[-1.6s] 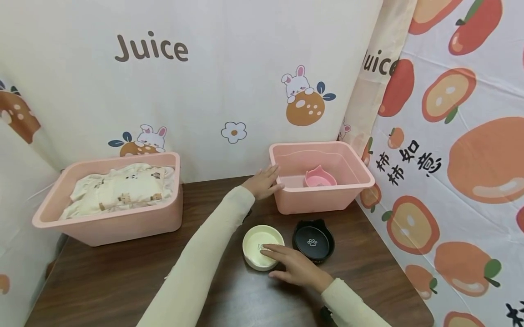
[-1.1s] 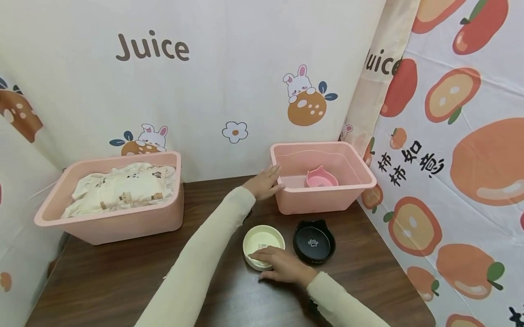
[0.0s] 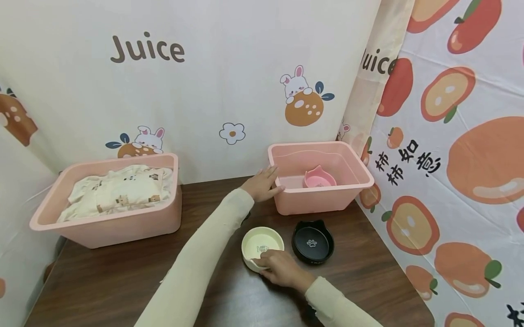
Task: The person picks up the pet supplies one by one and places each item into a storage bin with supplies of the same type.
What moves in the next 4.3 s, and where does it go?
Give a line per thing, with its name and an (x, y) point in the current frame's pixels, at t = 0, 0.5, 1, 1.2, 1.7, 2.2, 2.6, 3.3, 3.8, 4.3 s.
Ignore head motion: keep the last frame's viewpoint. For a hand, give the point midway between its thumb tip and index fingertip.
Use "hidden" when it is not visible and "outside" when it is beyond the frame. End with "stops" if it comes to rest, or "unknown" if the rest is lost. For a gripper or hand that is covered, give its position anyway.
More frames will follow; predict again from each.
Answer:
cream pet bowl: (262, 248) (271, 247) (297, 233) (306, 226) (316, 204) (316, 179) (311, 161) (303, 151) (295, 163) (289, 170)
right hand: (255, 271) (265, 273) (289, 261) (298, 253) (308, 230) (307, 201) (302, 178) (296, 165) (289, 171) (287, 179)

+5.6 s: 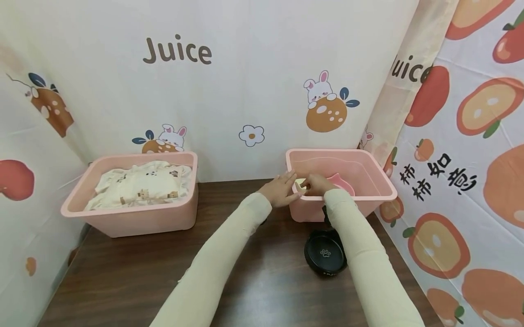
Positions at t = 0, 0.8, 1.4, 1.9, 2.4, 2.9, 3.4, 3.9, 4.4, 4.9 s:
right hand: (306, 194) (306, 199) (307, 197) (307, 196) (306, 198) (303, 193) (302, 187) (307, 183) (317, 189) (332, 211)

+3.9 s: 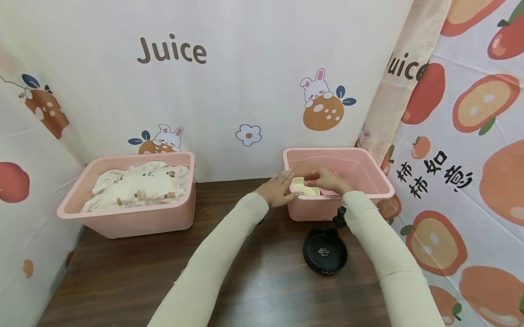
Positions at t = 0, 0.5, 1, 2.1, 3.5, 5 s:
black cat-ear pet bowl: (324, 251) (324, 251) (324, 251) (324, 251) (324, 251) (343, 234)
right hand: (304, 182) (314, 189) (329, 210) (315, 267) (312, 268) (331, 257)

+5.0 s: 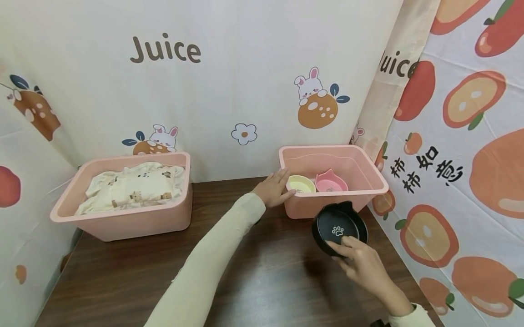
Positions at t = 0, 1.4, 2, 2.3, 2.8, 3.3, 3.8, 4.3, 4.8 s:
black cat-ear pet bowl: (339, 230) (328, 159) (317, 157) (312, 161) (307, 168) (302, 174) (298, 177) stops
right hand: (328, 253) (319, 175) (307, 169) (303, 173) (299, 177) (297, 185) (298, 188) (297, 190) (300, 193)

